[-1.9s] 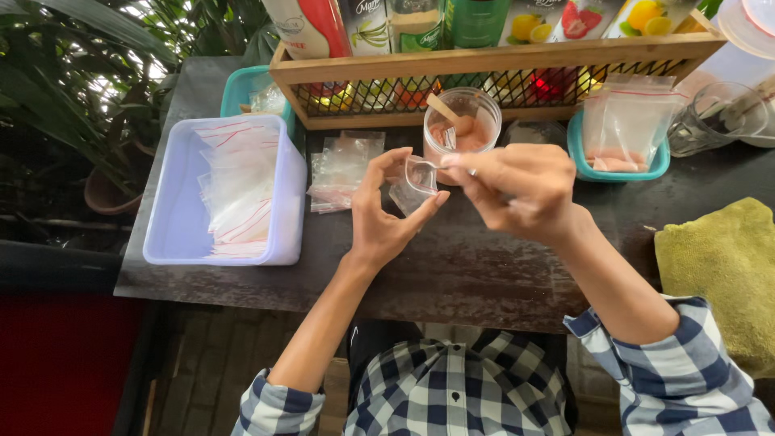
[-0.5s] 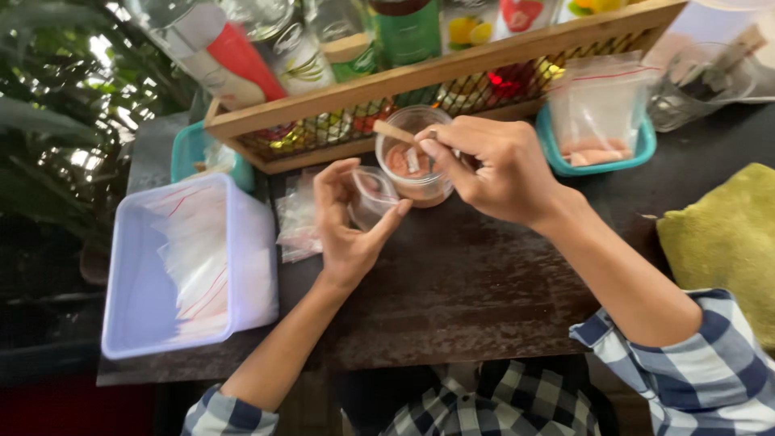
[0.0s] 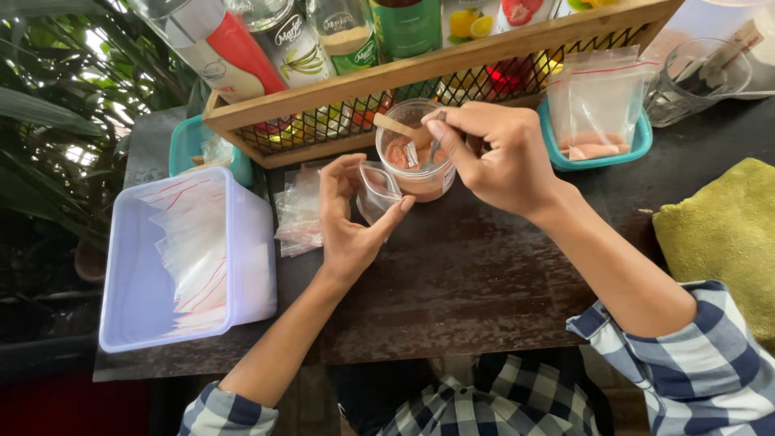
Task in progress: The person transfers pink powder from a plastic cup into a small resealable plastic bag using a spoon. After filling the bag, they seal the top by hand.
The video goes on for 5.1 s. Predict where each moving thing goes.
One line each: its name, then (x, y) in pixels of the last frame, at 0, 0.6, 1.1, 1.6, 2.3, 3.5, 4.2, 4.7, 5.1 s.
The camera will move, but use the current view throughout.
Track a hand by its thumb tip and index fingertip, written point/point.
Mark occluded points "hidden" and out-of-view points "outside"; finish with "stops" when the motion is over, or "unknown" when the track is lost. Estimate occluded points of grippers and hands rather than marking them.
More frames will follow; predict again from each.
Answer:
small metal spoon: (436, 139) (444, 116) (413, 148) (375, 219) (436, 135) (433, 140) (448, 121) (436, 122) (417, 147)
left hand: (415, 202)/(362, 156) (413, 205)/(378, 172) (410, 209)/(372, 169) (402, 205)/(364, 159) (409, 205)/(369, 159) stops
right hand: (432, 121)/(425, 127) (471, 78)/(455, 90) (437, 130)/(428, 130) (403, 237)/(373, 235) (438, 113)/(436, 114) (429, 119)/(421, 118) (467, 82)/(454, 93) (468, 86)/(454, 90) (447, 130)/(438, 121)

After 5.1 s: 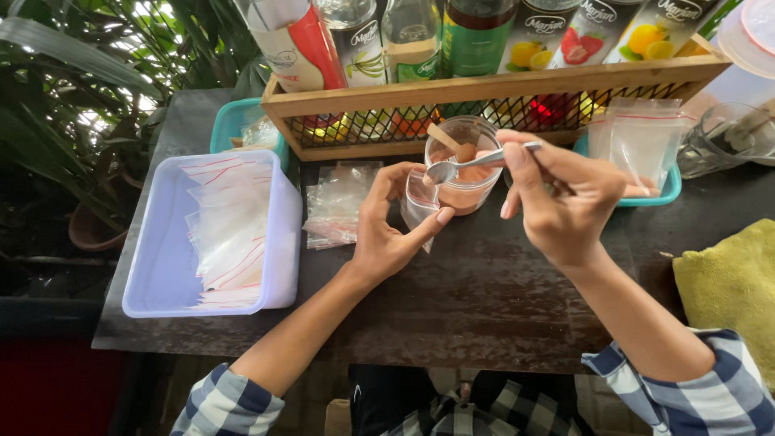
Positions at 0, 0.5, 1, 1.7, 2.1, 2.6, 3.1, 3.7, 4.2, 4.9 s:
small metal spoon: (477, 161) (445, 197) (434, 202) (503, 133) (493, 157) (486, 163) (491, 152) (502, 132) (485, 148) (452, 184)
right hand: (512, 149)/(501, 139) (469, 211)/(456, 211) (453, 232)/(433, 229) (536, 121)/(522, 112) (501, 137)/(492, 133) (494, 142)/(483, 145) (514, 124)/(502, 126) (546, 107)/(535, 102) (530, 128)/(520, 118) (485, 190)/(470, 183)

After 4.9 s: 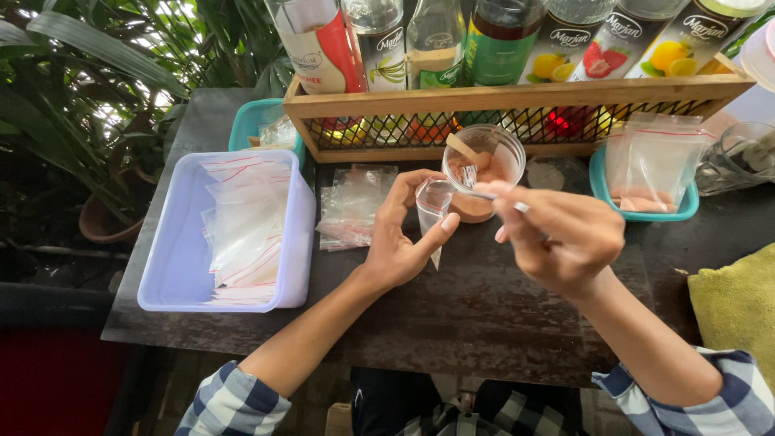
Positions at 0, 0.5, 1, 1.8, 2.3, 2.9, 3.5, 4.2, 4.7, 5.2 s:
small metal spoon: (473, 194) (475, 197) (521, 144) (509, 168) (515, 168) (515, 162) (518, 153) (483, 185) (469, 205) (510, 160)
left hand: (453, 215)/(443, 180) (456, 218)/(440, 175) (459, 221)/(442, 178) (464, 230)/(444, 185) (466, 228)/(446, 182) (467, 230)/(446, 184) (469, 229)/(445, 182) (459, 224)/(440, 187) stops
right hand: (507, 201)/(492, 194) (491, 204)/(483, 202) (563, 139)/(556, 128) (512, 158)/(508, 156) (522, 143)/(510, 151) (543, 131)/(528, 142) (558, 123)/(548, 116) (520, 178)/(508, 222) (495, 216)/(489, 210) (530, 149)/(516, 160)

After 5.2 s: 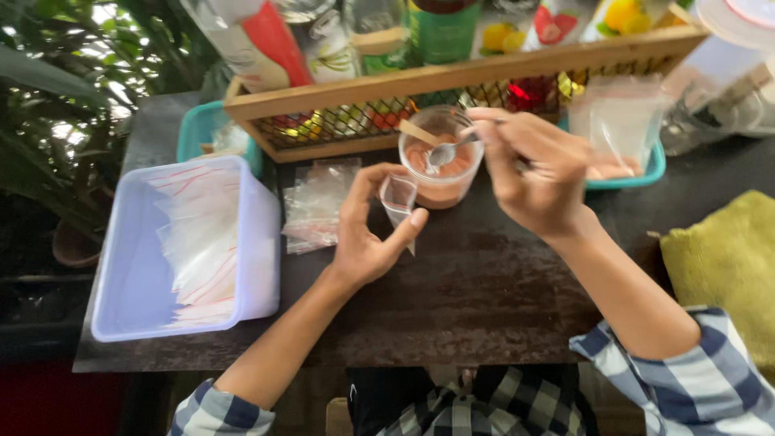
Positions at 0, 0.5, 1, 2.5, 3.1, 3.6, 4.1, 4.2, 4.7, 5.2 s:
small metal spoon: (464, 140) (472, 147) (464, 154) (465, 129) (437, 162) (448, 152) (464, 139) (462, 147) (463, 153) (475, 131)
right hand: (482, 127)/(471, 139) (467, 126)/(468, 138) (469, 131)/(462, 136) (502, 101)/(486, 102) (467, 155)/(456, 168) (478, 155)/(464, 155) (471, 125)/(471, 142) (462, 127)/(457, 136) (464, 132)/(460, 151) (506, 107)/(492, 128)

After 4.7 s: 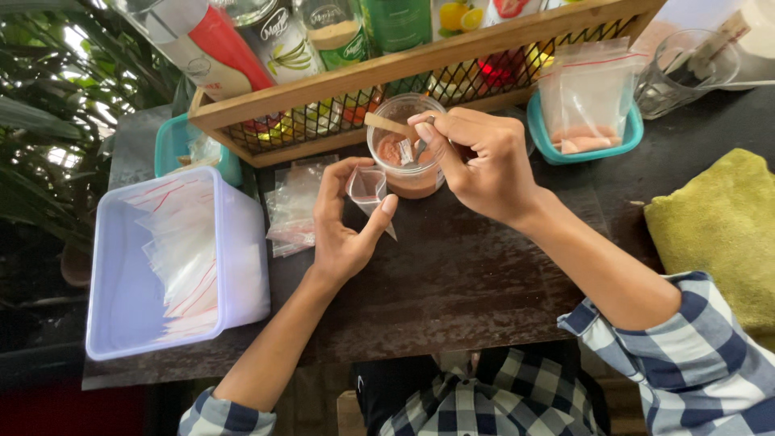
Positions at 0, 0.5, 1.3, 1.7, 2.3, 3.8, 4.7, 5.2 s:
small metal spoon: (421, 143) (432, 119) (420, 122) (400, 140) (362, 200) (425, 143) (436, 125) (424, 122)
right hand: (419, 121)/(419, 141) (460, 91)/(450, 114) (453, 96)/(442, 84) (434, 122)/(423, 116) (392, 219)/(366, 219) (426, 124)/(417, 126) (461, 89)/(446, 82) (460, 95)/(443, 89)

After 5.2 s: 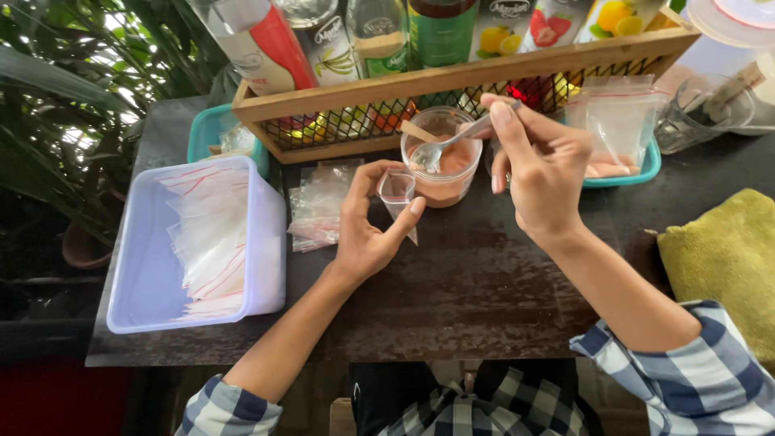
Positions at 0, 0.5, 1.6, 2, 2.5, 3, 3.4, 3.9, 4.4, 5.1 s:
small metal spoon: (461, 133) (426, 178) (439, 162) (471, 117) (464, 148) (461, 152) (466, 150) (470, 138) (471, 125) (437, 156)
right hand: (500, 111)/(483, 104) (452, 182)/(440, 170) (470, 162)/(456, 159) (517, 97)/(499, 87) (473, 127)/(468, 154) (465, 130)/(455, 136) (476, 122)/(476, 160) (496, 102)/(477, 129) (506, 97)/(487, 98) (466, 140)/(456, 135)

